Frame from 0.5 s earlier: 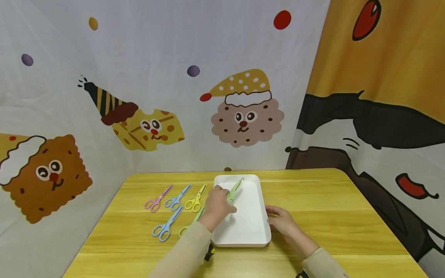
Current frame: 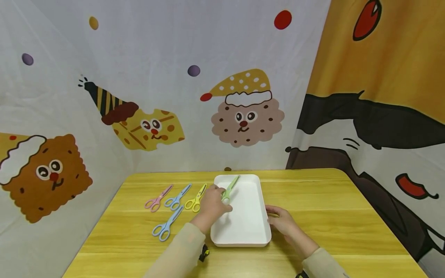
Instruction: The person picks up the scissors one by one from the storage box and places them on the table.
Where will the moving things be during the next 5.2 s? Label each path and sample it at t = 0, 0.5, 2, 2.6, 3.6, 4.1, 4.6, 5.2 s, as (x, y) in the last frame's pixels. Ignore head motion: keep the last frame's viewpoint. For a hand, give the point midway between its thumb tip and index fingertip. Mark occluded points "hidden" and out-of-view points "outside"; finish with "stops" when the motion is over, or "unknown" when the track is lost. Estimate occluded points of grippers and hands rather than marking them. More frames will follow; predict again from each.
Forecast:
light green scissors: (229, 190) (222, 190) (196, 194) (181, 198) (161, 206) (153, 210) (146, 218) (144, 223)
left hand: (229, 201) (222, 200) (194, 204) (181, 209) (160, 216) (150, 220) (142, 228) (141, 233)

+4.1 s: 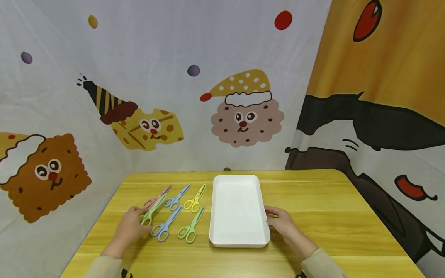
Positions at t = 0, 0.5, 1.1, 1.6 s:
light green scissors: (152, 210) (145, 218) (143, 223) (144, 223)
left hand: (149, 220) (141, 228) (140, 233) (139, 234)

